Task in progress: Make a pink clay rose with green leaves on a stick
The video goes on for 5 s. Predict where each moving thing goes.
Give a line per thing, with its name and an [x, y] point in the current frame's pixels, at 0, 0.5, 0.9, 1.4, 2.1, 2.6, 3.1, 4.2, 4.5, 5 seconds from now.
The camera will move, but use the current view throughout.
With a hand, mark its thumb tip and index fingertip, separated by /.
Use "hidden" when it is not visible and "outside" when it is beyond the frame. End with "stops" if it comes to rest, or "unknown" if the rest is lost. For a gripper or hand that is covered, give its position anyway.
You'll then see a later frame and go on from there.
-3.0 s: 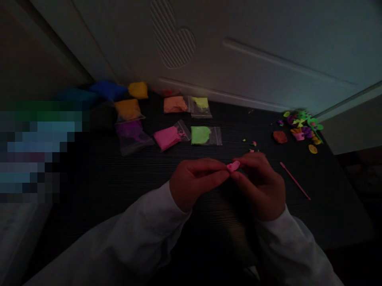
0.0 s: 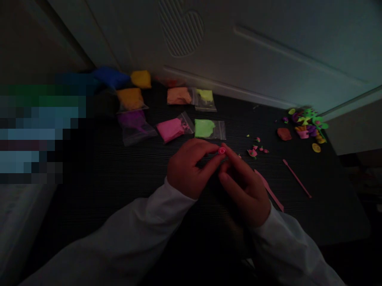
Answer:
small pink clay rose: [222, 150] [225, 154] [223, 153] [225, 159] [227, 162] [226, 157] [225, 151] [231, 158] [233, 159] [229, 159]
left hand: [221, 158]/[223, 151] [228, 164]/[227, 157] [227, 162]/[227, 156] [227, 166]/[226, 160] [227, 167]/[226, 161] [231, 165]/[226, 158] [228, 158]/[228, 150] [233, 167]/[235, 159] [230, 166]/[231, 148] [229, 164]/[230, 147]
right hand: [222, 179]/[223, 147] [236, 169]/[230, 154] [236, 171]/[228, 154] [236, 170]/[232, 154] [233, 171]/[228, 159] [236, 172]/[228, 158] [237, 172]/[231, 156] [237, 169]/[236, 161] [237, 167]/[237, 162] [236, 168]/[234, 160]

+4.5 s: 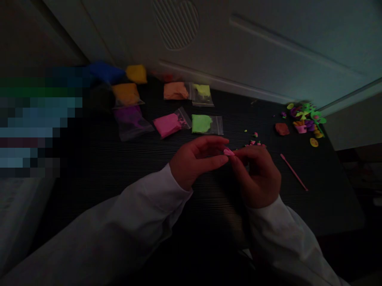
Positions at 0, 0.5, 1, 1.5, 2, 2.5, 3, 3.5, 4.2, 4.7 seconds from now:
small pink clay rose: [229, 153] [225, 152] [230, 151] [230, 154] [228, 152] [231, 156] [232, 159] [231, 161] [230, 164] [230, 160]
left hand: [226, 160]/[227, 142] [225, 158]/[226, 141] [229, 159]/[231, 147] [230, 161]/[231, 154] [229, 159]/[225, 152] [229, 162]/[227, 155] [227, 157]/[225, 153] [227, 160]/[226, 154] [227, 162]/[228, 157] [226, 159]/[227, 150]
right hand: [233, 161]/[233, 155] [232, 162]/[230, 154] [233, 157]/[229, 153] [232, 156]/[231, 158] [238, 159]/[237, 155] [235, 160]/[235, 157] [235, 160]/[234, 159] [237, 163]/[235, 160] [236, 164]/[234, 163] [241, 163]/[243, 160]

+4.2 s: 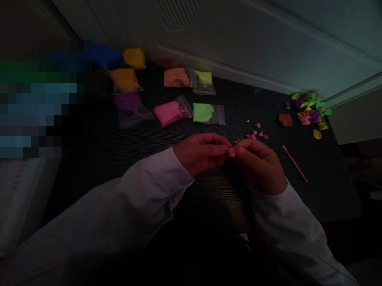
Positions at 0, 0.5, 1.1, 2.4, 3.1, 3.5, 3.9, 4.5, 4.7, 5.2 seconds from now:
small pink clay rose: [232, 152] [231, 148] [231, 151] [231, 144] [232, 143] [233, 143] [232, 144] [231, 148] [233, 148] [229, 153]
left hand: [229, 149]/[229, 145] [227, 147]/[229, 138] [228, 149]/[228, 142] [227, 146]/[226, 137] [227, 147]/[226, 138] [227, 146]/[227, 139] [227, 147]/[226, 139] [227, 148]/[228, 142] stops
right hand: [237, 151]/[235, 151] [242, 150]/[245, 147] [237, 152]/[241, 147] [236, 149]/[235, 147] [236, 149]/[234, 145] [236, 150]/[235, 145] [235, 152]/[235, 146] [237, 150]/[235, 149] [236, 151]/[236, 149] [233, 159]/[232, 152]

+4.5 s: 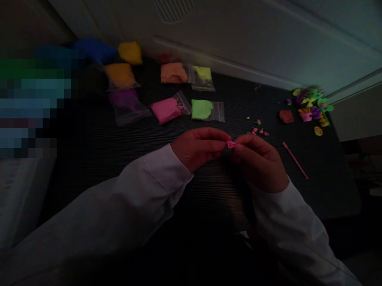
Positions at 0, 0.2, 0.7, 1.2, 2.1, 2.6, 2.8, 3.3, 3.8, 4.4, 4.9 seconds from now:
right hand: [236, 147]/[234, 145] [236, 148]/[235, 145] [232, 156]/[232, 149] [235, 155]/[231, 151] [236, 151]/[234, 147] [234, 152]/[233, 149] [235, 151]/[233, 150] [235, 152]/[233, 147] [233, 152]/[233, 146] [228, 156]/[233, 140] [230, 154]/[234, 143]

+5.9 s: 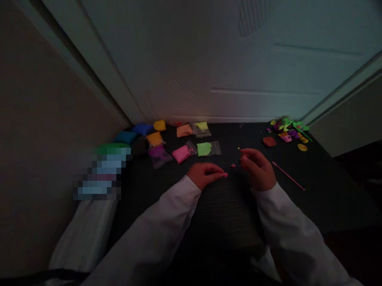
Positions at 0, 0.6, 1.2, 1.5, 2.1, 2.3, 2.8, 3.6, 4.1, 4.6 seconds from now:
zip bag of light green clay: [207, 149] [207, 149] [207, 149] [211, 148] [210, 146] [218, 147] [213, 146] [213, 146] [211, 151] [212, 152]
left hand: [225, 176]/[225, 174] [225, 182]/[225, 179] [209, 153]/[214, 150] [213, 157]/[220, 153] [216, 157]/[215, 158] [216, 157]/[215, 158] [215, 156]/[214, 160] [208, 147]/[207, 141] [214, 155]/[213, 149] [215, 155]/[213, 149]
right hand: [243, 159]/[243, 151] [241, 138]/[238, 136] [233, 143]/[228, 144] [225, 148]/[220, 159] [218, 159]/[219, 162] [216, 161]/[220, 163] [217, 158]/[220, 162] [229, 148]/[226, 149] [223, 155]/[219, 154] [221, 157]/[217, 155]

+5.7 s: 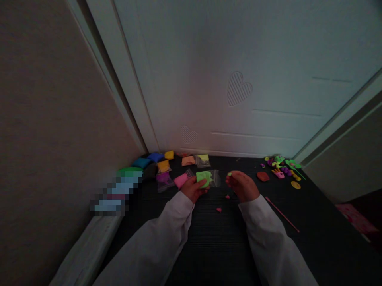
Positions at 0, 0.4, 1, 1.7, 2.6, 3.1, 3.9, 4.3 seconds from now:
zip bag of light green clay: [206, 179] [206, 179] [207, 181] [204, 184] [207, 184] [206, 183] [202, 188] [203, 188]
pinch of light green clay: [230, 174] [226, 181] [234, 176] [243, 170] [243, 171] hidden hidden hidden
left hand: [207, 180]/[206, 177] [208, 182]/[206, 178] [209, 183]/[202, 172] [204, 183]/[203, 175] [210, 191]/[215, 187] [210, 194]/[212, 192] [218, 218]/[216, 191] [216, 216]/[215, 191]
right hand: [233, 174]/[230, 175] [229, 178]/[233, 179] [235, 172]/[234, 177] [248, 166]/[243, 175] [248, 165]/[244, 176] [247, 165]/[244, 176] [246, 166]/[244, 174] [247, 166]/[245, 171]

